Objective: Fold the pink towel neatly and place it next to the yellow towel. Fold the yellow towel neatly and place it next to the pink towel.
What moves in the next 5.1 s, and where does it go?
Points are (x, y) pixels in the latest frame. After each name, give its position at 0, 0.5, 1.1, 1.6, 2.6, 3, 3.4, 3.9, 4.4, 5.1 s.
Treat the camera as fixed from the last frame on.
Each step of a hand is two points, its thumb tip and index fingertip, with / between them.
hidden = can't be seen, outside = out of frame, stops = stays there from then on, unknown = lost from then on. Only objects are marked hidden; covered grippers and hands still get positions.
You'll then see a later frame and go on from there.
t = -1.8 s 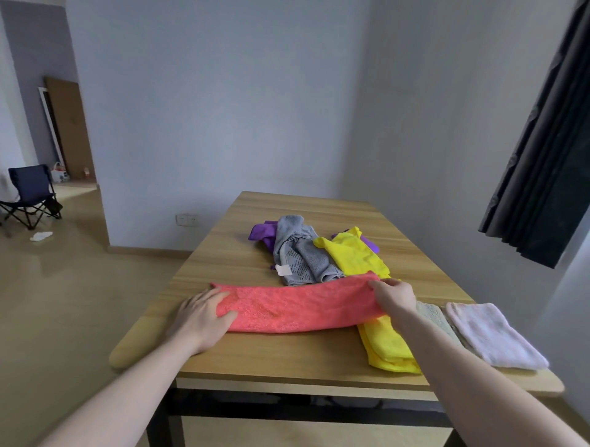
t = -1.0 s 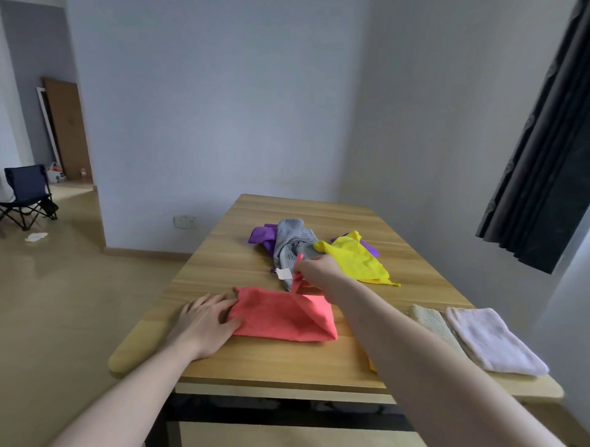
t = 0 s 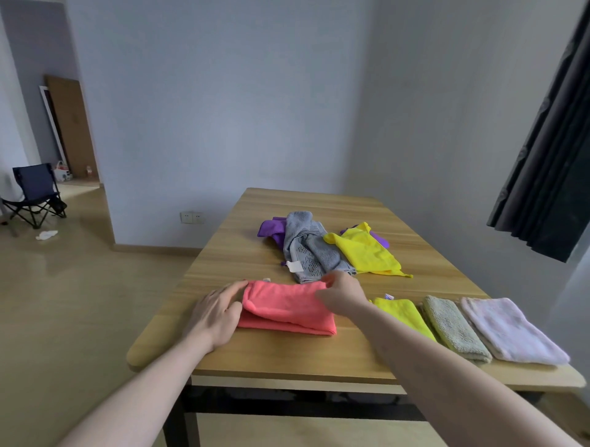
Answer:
coral pink towel: (288, 307) (289, 309) (297, 304) (284, 308) (277, 305) (306, 313) (341, 324) (353, 334) (361, 335) (361, 335)
left hand: (236, 302)/(246, 280) (253, 307)/(250, 288) (264, 312)/(249, 293) (268, 311)/(250, 294) (245, 310)/(251, 296) (243, 311)/(250, 297) (245, 311)/(250, 298) (245, 312)/(250, 297) (242, 309)/(248, 296) (358, 265)/(365, 266)
right hand: (319, 291)/(320, 280) (311, 308)/(321, 311) (320, 276)/(322, 283) (291, 270)/(294, 267) (274, 314)/(268, 298) (305, 319)/(298, 301) (341, 332)/(331, 312) (352, 320)/(345, 304) (370, 314)/(375, 294) (373, 312)/(375, 294)

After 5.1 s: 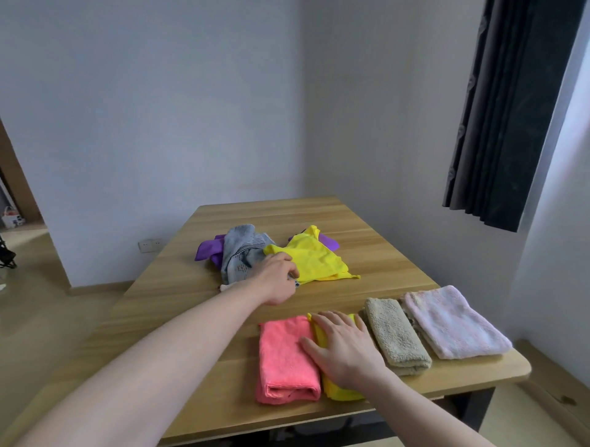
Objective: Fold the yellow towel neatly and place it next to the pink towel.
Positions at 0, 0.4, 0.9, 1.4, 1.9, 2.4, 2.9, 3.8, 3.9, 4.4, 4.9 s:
yellow towel: (312, 259) (313, 258) (319, 259) (310, 198) (282, 201) (273, 261) (290, 302) (206, 269) (197, 271) (194, 265) (191, 283)
left hand: (291, 279)/(301, 278) (304, 282)/(307, 275) (301, 255)/(303, 234) (290, 148)/(296, 129) (240, 106)/(258, 98) (184, 226)/(183, 223) (243, 164)/(261, 119) (169, 46)/(172, 46) (165, 41)/(169, 45) (137, 36)/(151, 24) (75, 120)/(77, 114)
right hand: (302, 333)/(310, 308) (302, 334)/(310, 309) (303, 335)/(310, 307) (315, 276)/(342, 247) (331, 219)/(344, 215) (323, 137)/(318, 146) (248, 120)/(248, 102) (222, 157)/(214, 139) (218, 160)/(199, 140) (174, 217)/(183, 203) (297, 187)/(290, 200)

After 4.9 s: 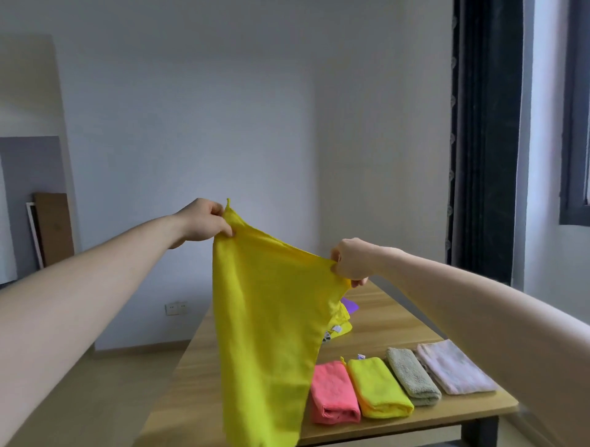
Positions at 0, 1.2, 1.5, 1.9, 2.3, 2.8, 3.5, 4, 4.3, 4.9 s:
yellow towel: (269, 327) (251, 397) (253, 402) (253, 385) (251, 386) (249, 389) (249, 397) (249, 393) (248, 387) (247, 405)
left hand: (232, 233)/(231, 229) (185, 402)/(173, 386) (190, 406)/(177, 394) (199, 359)/(197, 357) (197, 359)/(198, 359) (197, 360)/(198, 363) (206, 375)/(195, 367) (210, 370)/(196, 365) (198, 365)/(201, 364) (190, 417)/(199, 409)
right hand: (343, 265)/(338, 273) (311, 361)/(318, 365) (317, 363)/(316, 364) (311, 335)/(307, 332) (308, 334)/(303, 332) (306, 338)/(303, 333) (295, 359)/(305, 355) (296, 348)/(292, 346) (303, 347)/(292, 346) (312, 385)/(302, 383)

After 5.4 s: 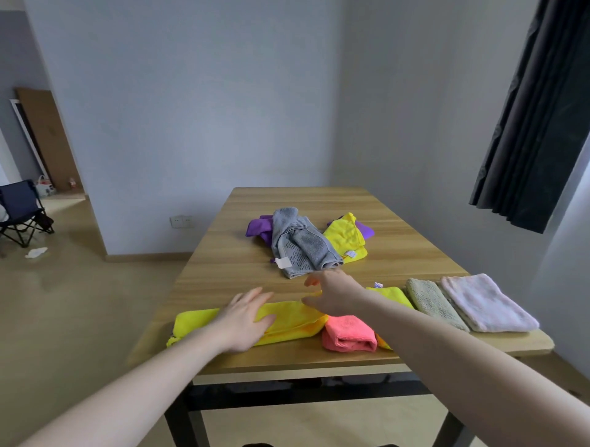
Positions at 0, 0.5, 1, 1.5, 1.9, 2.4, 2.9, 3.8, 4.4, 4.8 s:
yellow towel: (255, 323) (253, 325) (281, 310) (288, 314) (272, 318) (268, 317) (268, 317) (275, 317) (283, 314) (285, 321)
left hand: (274, 314)/(272, 290) (277, 322)/(274, 298) (257, 298)/(254, 280) (240, 309)/(241, 304) (234, 306)/(234, 304) (233, 298)/(237, 307) (242, 313)/(234, 312) (240, 305)/(234, 319) (266, 309)/(260, 294) (271, 309)/(276, 287)
right hand: (304, 300)/(307, 285) (302, 315)/(309, 296) (316, 273)/(321, 269) (319, 271)/(320, 270) (269, 290)/(272, 287) (277, 288)/(275, 287) (294, 312)/(305, 309) (300, 289)/(290, 282) (380, 305)/(382, 280) (384, 315)/(389, 295)

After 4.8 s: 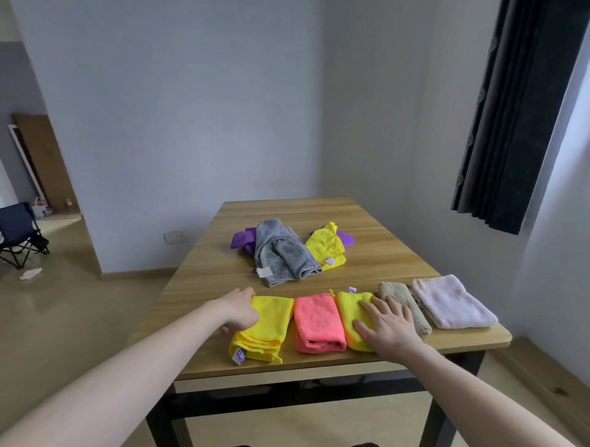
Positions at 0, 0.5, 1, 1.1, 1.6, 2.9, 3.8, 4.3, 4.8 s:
yellow towel with white tag: (325, 246) (325, 246) (325, 246) (325, 246) (325, 246) (324, 211) (370, 200) (332, 220) (311, 210)
left hand: (246, 315)/(253, 295) (299, 318)/(293, 303) (314, 317)/(289, 301) (317, 313)/(290, 300) (326, 274)/(309, 257) (318, 183)/(321, 172) (361, 78)/(368, 70) (353, 12)/(355, 1) (265, 61)/(280, 77)
right hand: (354, 316)/(361, 298) (355, 317)/(361, 298) (356, 318)/(367, 294) (358, 316)/(370, 289) (369, 281)/(371, 270) (374, 291)/(375, 273) (392, 178)/(400, 171) (367, 149)/(355, 165) (374, 177)/(372, 184)

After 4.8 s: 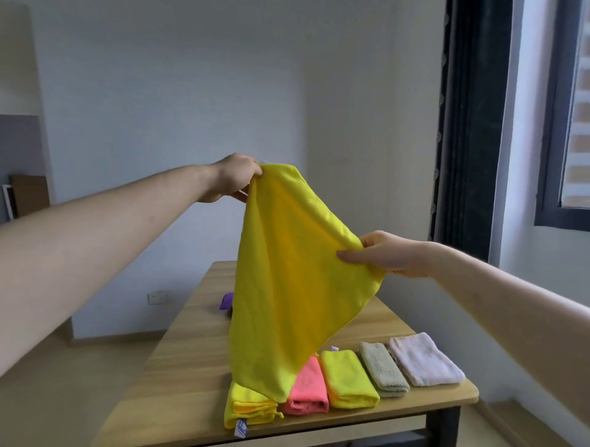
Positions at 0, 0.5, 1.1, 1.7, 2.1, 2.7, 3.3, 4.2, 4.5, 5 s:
yellow towel with white tag: (293, 277) (292, 328) (289, 302) (311, 268) (324, 240) (339, 369) (333, 375) (330, 384) stops
left hand: (259, 171)/(269, 181) (285, 201)/(279, 216) (251, 195)/(235, 209) (266, 194)/(263, 198) (282, 183)/(280, 190) (280, 336)/(266, 346) (273, 335)/(262, 341) (273, 344)/(270, 352) (274, 348)/(274, 355) (281, 358)/(283, 347)
right hand: (337, 254)/(340, 256) (334, 234)/(338, 240) (350, 226)/(353, 236) (372, 205)/(367, 202) (395, 195)/(390, 199) (404, 319)/(411, 334) (383, 329)/(388, 338) (381, 340)/(385, 345) (377, 341)/(381, 344) (368, 348)/(372, 343)

